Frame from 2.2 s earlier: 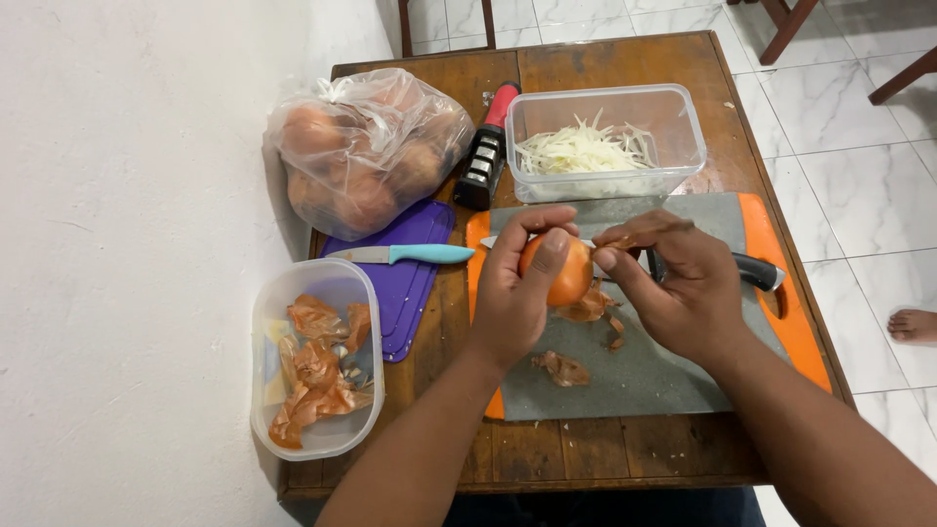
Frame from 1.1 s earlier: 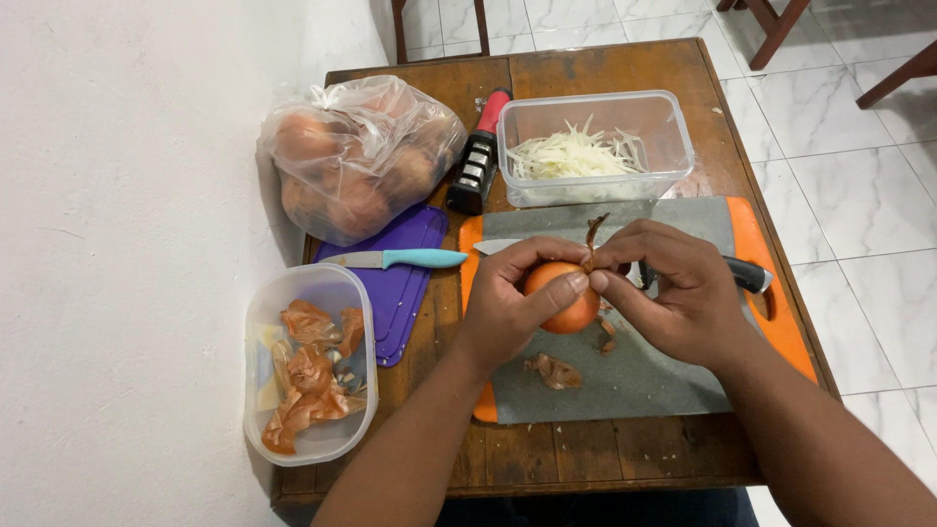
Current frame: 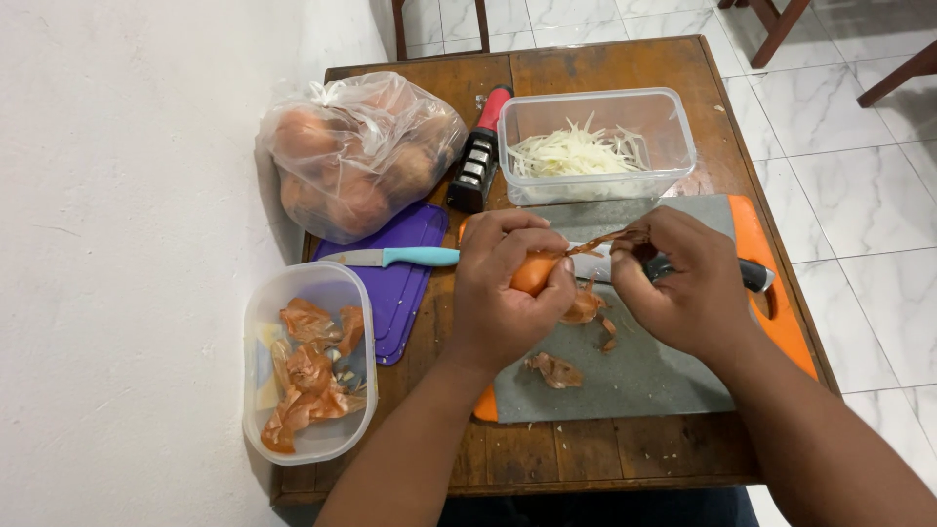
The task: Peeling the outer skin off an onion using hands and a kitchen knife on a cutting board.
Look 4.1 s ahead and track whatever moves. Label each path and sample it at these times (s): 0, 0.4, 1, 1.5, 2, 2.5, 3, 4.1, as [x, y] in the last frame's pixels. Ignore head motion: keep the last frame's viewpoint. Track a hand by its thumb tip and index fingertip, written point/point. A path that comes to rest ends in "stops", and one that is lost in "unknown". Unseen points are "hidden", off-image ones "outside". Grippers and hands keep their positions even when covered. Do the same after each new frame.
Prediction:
onion with long dry stem: [537, 272] [549, 277] [575, 296] [579, 312] [577, 304] [566, 303] [547, 300] [545, 285]
left hand: [560, 259]/[560, 247] [579, 271]/[579, 244] [588, 258]/[594, 235] [582, 254]/[579, 254] [544, 233]/[556, 257] [509, 235]/[526, 252] [504, 219]/[518, 241] [565, 268]/[560, 242]
right hand: [623, 246]/[623, 253] [592, 252]/[589, 257] [594, 256]/[595, 268] [596, 264]/[582, 275] [601, 262]/[601, 272] [660, 234]/[661, 236] [611, 287]/[574, 269] [590, 273]/[570, 250]

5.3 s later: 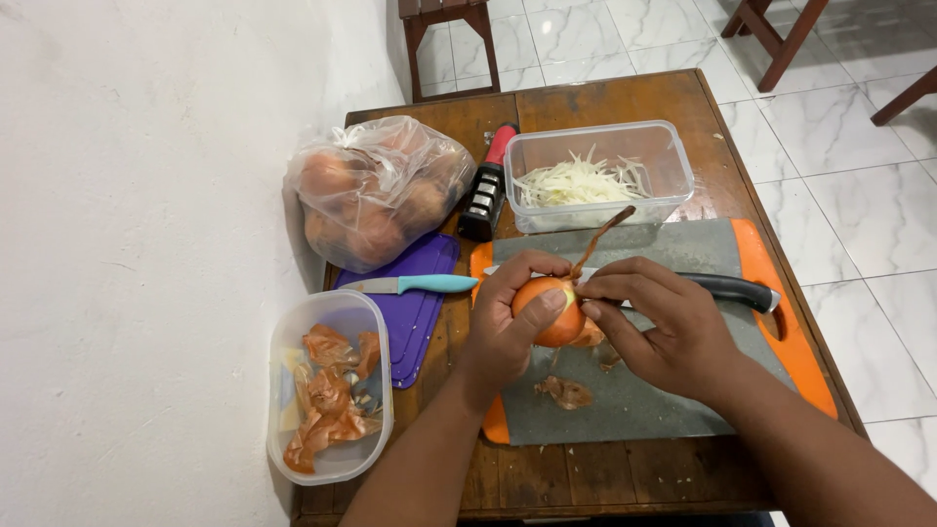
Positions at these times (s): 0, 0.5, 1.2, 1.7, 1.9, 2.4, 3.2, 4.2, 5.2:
onion with long dry stem: [549, 310] [533, 294] [538, 273] [553, 300] [554, 302] [551, 301] [552, 304] [511, 284] [541, 293]
left hand: [561, 293]/[568, 274] [522, 264]/[535, 257] [523, 256]/[532, 238] [528, 266]/[557, 259] [535, 268]/[560, 261] [533, 266]/[557, 260] [536, 269]/[555, 262] [479, 249]/[504, 249] [531, 255]/[534, 247]
right hand: [588, 297]/[579, 292] [592, 312]/[598, 322] [600, 329]/[583, 326] [564, 336]/[570, 292] [565, 334]/[572, 299] [563, 334]/[573, 302] [583, 304]/[579, 301] [657, 255]/[652, 269] [583, 302]/[598, 309]

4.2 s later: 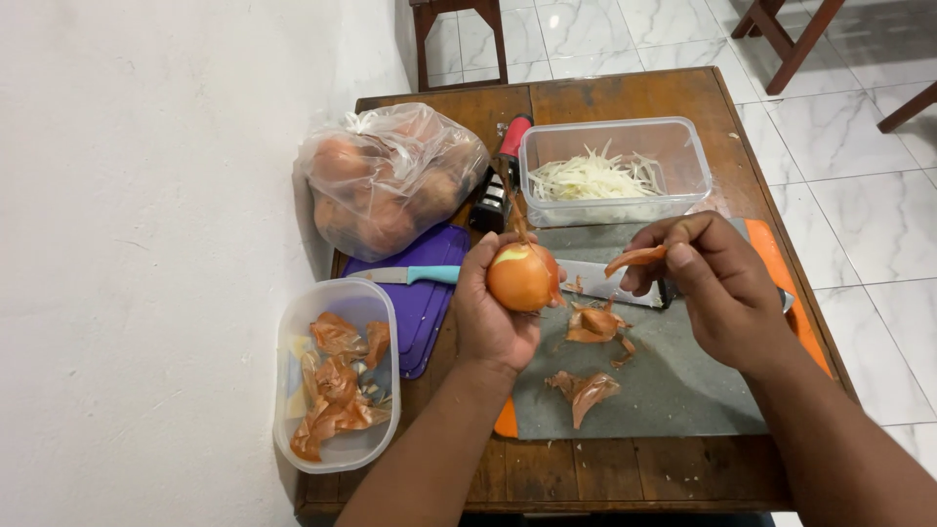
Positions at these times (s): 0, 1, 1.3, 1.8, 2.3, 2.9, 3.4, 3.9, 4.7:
onion with long dry stem: [523, 277] [553, 287] [543, 286] [548, 292] [576, 302] [530, 278] [530, 270] [541, 270] [551, 259]
clump of orange onion skins: [594, 324] [594, 324] [594, 324] [594, 324] [594, 324] [594, 324] [592, 325] [520, 339] [296, 380]
left hand: [492, 240]/[517, 240] [546, 247]/[548, 239] [539, 247]/[543, 247] [549, 257]/[550, 255] [561, 266]/[577, 264] [564, 265]/[531, 242] [562, 254]/[533, 238] [552, 264]/[545, 234] [554, 303]/[557, 256]
right hand: [677, 250]/[670, 264] [598, 296]/[613, 304] [633, 262]/[650, 280] [648, 266]/[664, 284] [702, 253]/[732, 274] [618, 300]/[597, 289] [609, 319]/[594, 319] [545, 335]/[526, 318] [296, 345]/[279, 361]

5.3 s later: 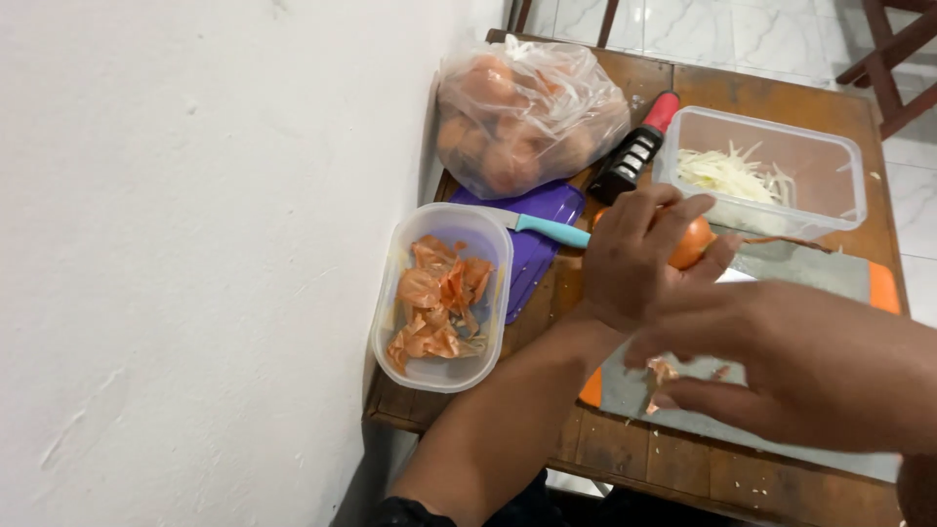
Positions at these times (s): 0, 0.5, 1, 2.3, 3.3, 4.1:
brownish onion skin scraps: [660, 381] [660, 381] [695, 347] hidden hidden hidden
left hand: [731, 233]/[708, 201] [721, 219]/[698, 190] [717, 216]/[692, 187] [717, 224]/[693, 195] [719, 222]/[698, 198] [723, 227]/[701, 195]
right hand: [662, 400]/[625, 370] [718, 388]/[680, 382] [730, 364]/[687, 320] [492, 306]/[450, 248] [718, 385]/[703, 371] [630, 343]/[624, 343]

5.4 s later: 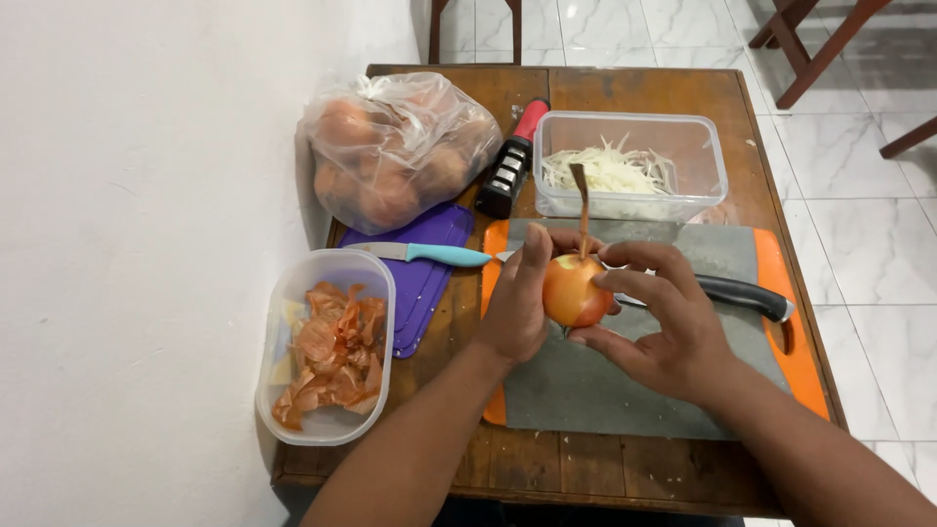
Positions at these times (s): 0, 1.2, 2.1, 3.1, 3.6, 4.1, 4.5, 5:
onion with long dry stem: [577, 290] [582, 298] [543, 259] [583, 280] [570, 275] [594, 270] [595, 280] [593, 280]
left hand: [533, 232]/[593, 249] [600, 254]/[602, 275] [529, 213]/[559, 224] [568, 260]/[583, 263] [556, 236]/[587, 228] [589, 257]/[597, 239] [589, 266]/[595, 253] [590, 262]/[595, 251]
right hand: [579, 340]/[602, 279] [618, 300]/[607, 295] [669, 307]/[654, 301] [394, 343]/[405, 321] [564, 349]/[587, 295] [595, 316]/[620, 288] [601, 327]/[629, 301] [603, 324]/[618, 277]

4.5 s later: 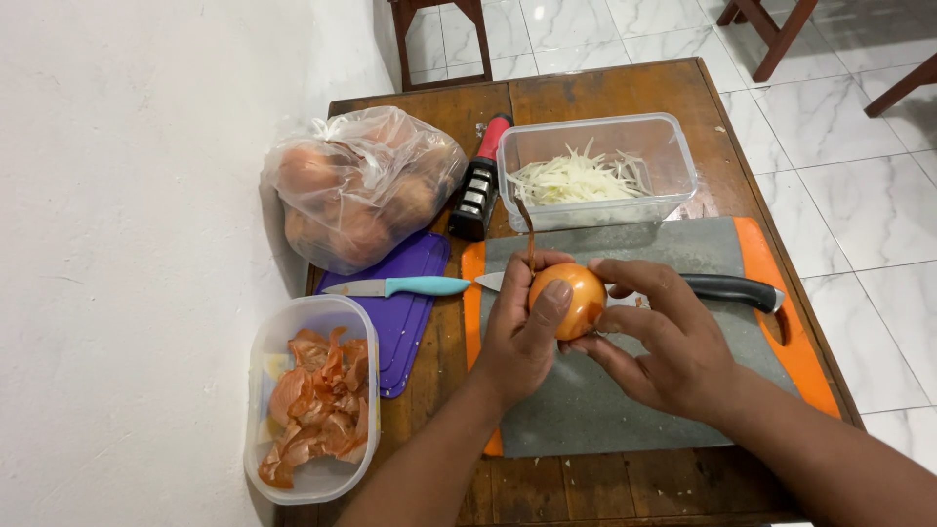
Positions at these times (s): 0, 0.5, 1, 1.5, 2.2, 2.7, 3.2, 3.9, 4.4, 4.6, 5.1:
onion with long dry stem: [568, 300] [565, 300] [563, 306] [553, 297] [556, 306] [560, 307] [555, 297] [555, 305] [556, 306] [556, 306] [548, 280]
left hand: [558, 288]/[567, 270] [558, 284]/[567, 269] [585, 289]/[571, 260] [559, 263]/[560, 268] [564, 258]/[565, 287] [574, 264]/[566, 292] [556, 256]/[558, 271] [551, 249]/[563, 282] [552, 249]/[563, 283] [554, 250]/[563, 282] [559, 269]/[519, 252]
right hand: [581, 348]/[603, 318] [582, 344]/[588, 295] [600, 303]/[588, 290] [603, 320]/[605, 317] [591, 312]/[582, 296] [584, 320]/[588, 318] [605, 316]/[608, 303] [594, 328]/[565, 325] [593, 330]/[571, 330] [592, 324]/[564, 304] [616, 293]/[597, 288]

